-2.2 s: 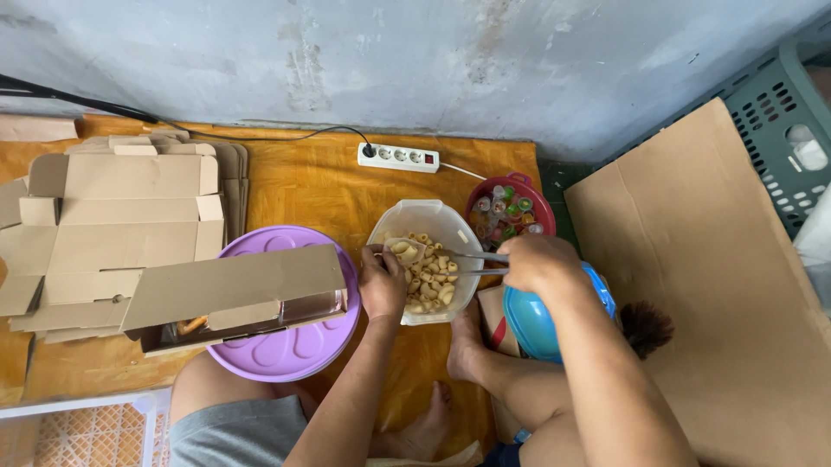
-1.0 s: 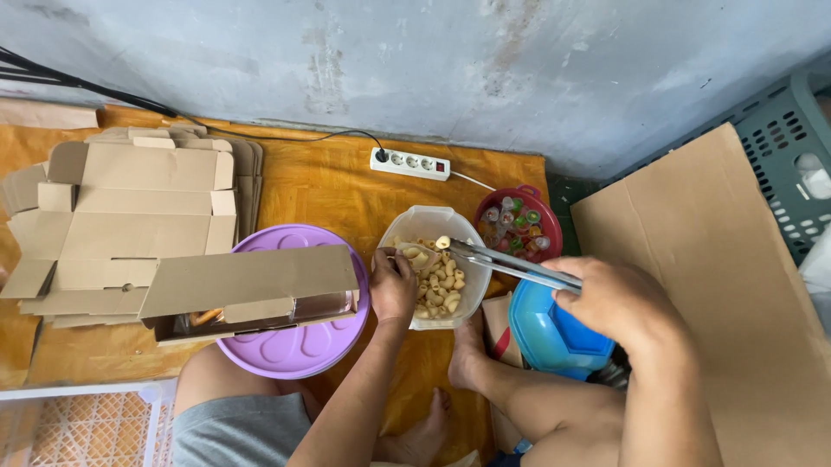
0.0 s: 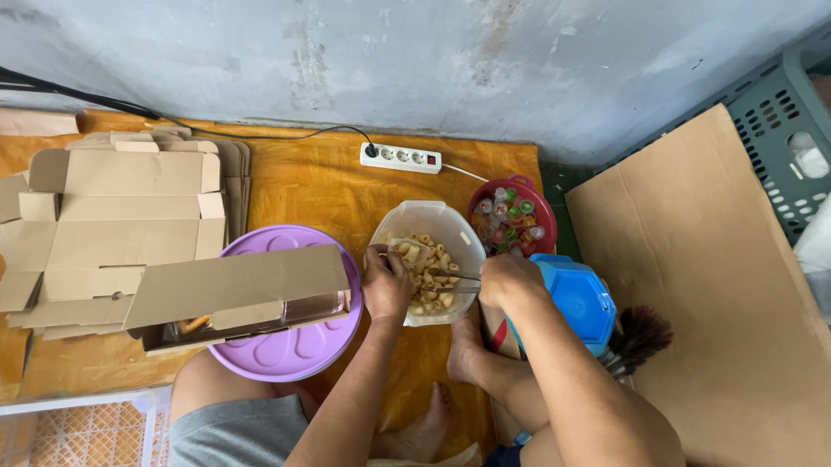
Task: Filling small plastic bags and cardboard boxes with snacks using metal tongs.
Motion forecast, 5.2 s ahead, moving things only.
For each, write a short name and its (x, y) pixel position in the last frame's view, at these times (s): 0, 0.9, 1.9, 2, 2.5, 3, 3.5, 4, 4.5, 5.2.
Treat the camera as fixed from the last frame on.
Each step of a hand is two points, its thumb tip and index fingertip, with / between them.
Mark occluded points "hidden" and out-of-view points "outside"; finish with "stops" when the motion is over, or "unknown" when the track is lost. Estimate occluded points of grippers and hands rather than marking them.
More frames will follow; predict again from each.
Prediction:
metal tongs: (461, 282) (446, 283) (458, 274) (457, 273) (458, 269) (489, 251) (483, 264) (493, 256) (446, 273) (474, 267)
right hand: (487, 292)/(487, 284) (479, 293)/(474, 275) (493, 285)/(484, 277) (490, 285)/(481, 276) (490, 287)/(483, 278) (520, 271)/(520, 254) (525, 287)/(515, 256) (523, 275)/(520, 251) (463, 290)/(466, 270) (500, 282)/(501, 262)

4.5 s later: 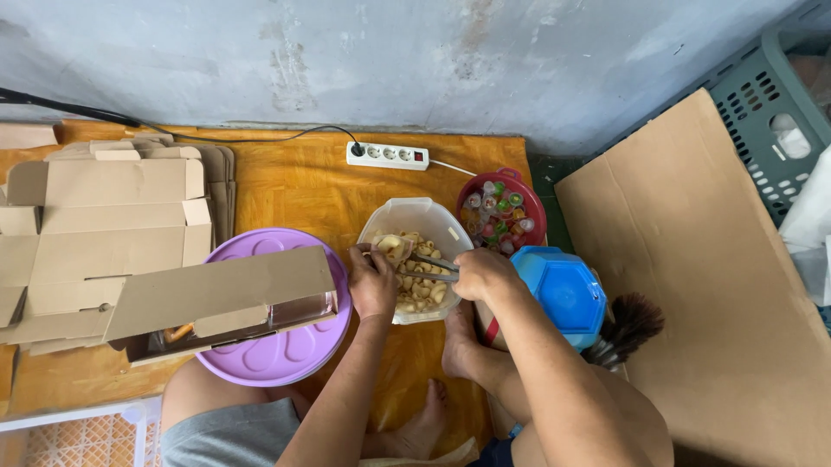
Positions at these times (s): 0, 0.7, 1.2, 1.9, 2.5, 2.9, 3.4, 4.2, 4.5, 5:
metal tongs: (435, 269) (461, 262) (489, 260) (483, 217) (424, 150) (423, 146) (437, 135) (438, 136) (432, 140) (414, 169)
small clear plastic snack bag: (392, 249) (393, 247) (393, 250) (404, 247) (449, 242) (447, 251) (453, 250) stops
left hand: (372, 250)/(371, 250) (374, 249)/(373, 250) (375, 249)/(374, 250) (381, 245)/(383, 247) (425, 228)/(424, 226) (465, 276)/(436, 221) (470, 282)/(443, 223) (459, 270)/(446, 224) (472, 267)/(459, 233) (430, 238)/(433, 232)
right hand: (452, 285)/(454, 265) (488, 275)/(489, 255) (532, 280)/(521, 258) (510, 262)/(524, 220) (476, 226)/(483, 206) (477, 234)/(483, 214) (489, 231)/(489, 210) (491, 229)/(489, 208) (485, 230)/(486, 208) (473, 238)/(477, 214)

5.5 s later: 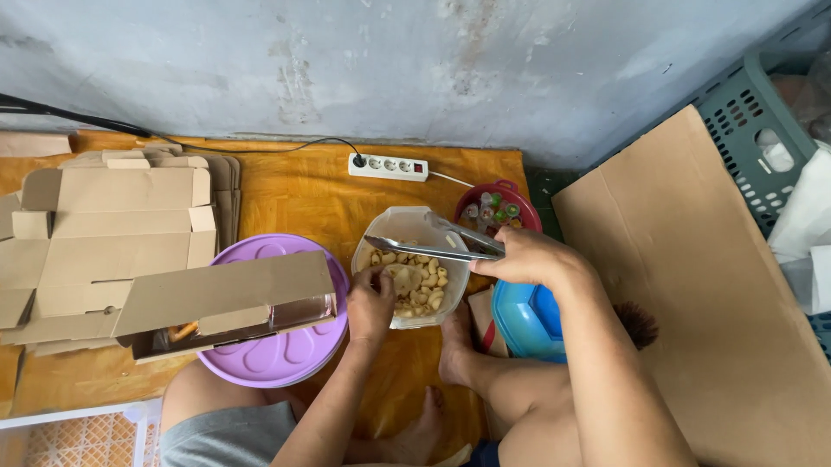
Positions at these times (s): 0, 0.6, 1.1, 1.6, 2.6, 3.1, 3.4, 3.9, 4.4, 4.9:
metal tongs: (439, 244) (436, 268) (434, 268) (445, 265) (444, 265) (483, 253) (487, 266) (460, 272) (458, 274) (469, 274)
small clear plastic snack bag: (403, 278) (382, 264) (385, 265) (383, 266) (385, 266) (383, 268) (383, 266) (387, 268) stops
left hand: (385, 275)/(384, 271) (368, 272)/(360, 275) (368, 274)/(363, 276) (370, 272)/(364, 276) (372, 272)/(366, 275) (373, 272)/(368, 274) (371, 270)/(367, 273) (371, 269)/(368, 271) (382, 269)/(378, 269) (380, 262)/(378, 264)
right hand: (466, 267)/(496, 249) (460, 280)/(468, 271) (467, 276)/(467, 269) (473, 277)/(470, 263) (472, 275)/(470, 262) (520, 274)/(521, 253) (529, 294)/(528, 266) (506, 295)/(503, 263) (503, 298)/(499, 265) (516, 298)/(512, 270)

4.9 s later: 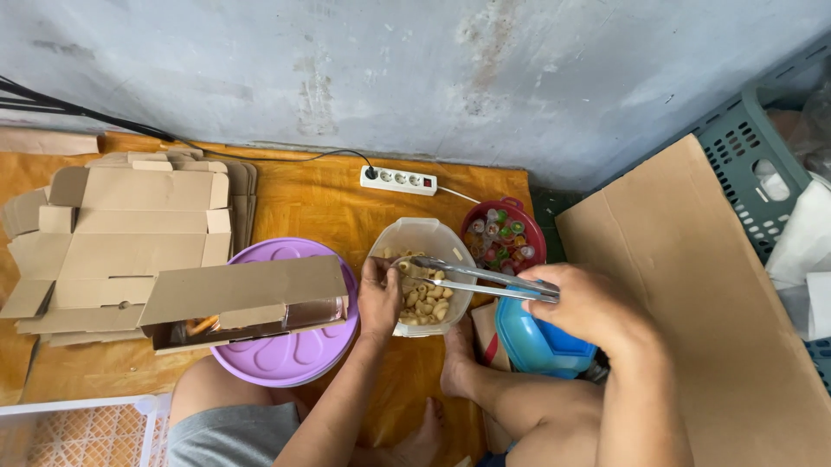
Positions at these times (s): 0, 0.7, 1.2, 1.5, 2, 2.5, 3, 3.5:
metal tongs: (480, 280) (421, 192) (454, 133) (399, 147) (384, 138) (354, 135) (335, 180) (332, 161)
small clear plastic snack bag: (404, 271) (447, 268) (455, 267) (428, 267) (407, 284) (392, 313) (396, 341) (390, 345)
left hand: (392, 268)/(390, 270) (426, 250)/(426, 251) (465, 301)/(445, 249) (445, 296)/(430, 253) (421, 310)/(409, 272) (406, 325)/(395, 292) (424, 351)/(413, 312) (414, 326)/(407, 310)
right hand: (526, 305)/(522, 278) (464, 260)/(481, 237) (482, 242)/(481, 227) (448, 243)/(458, 238) (430, 260)/(438, 250) (411, 268)/(422, 252) (401, 288)/(413, 267) (402, 280)/(412, 261)

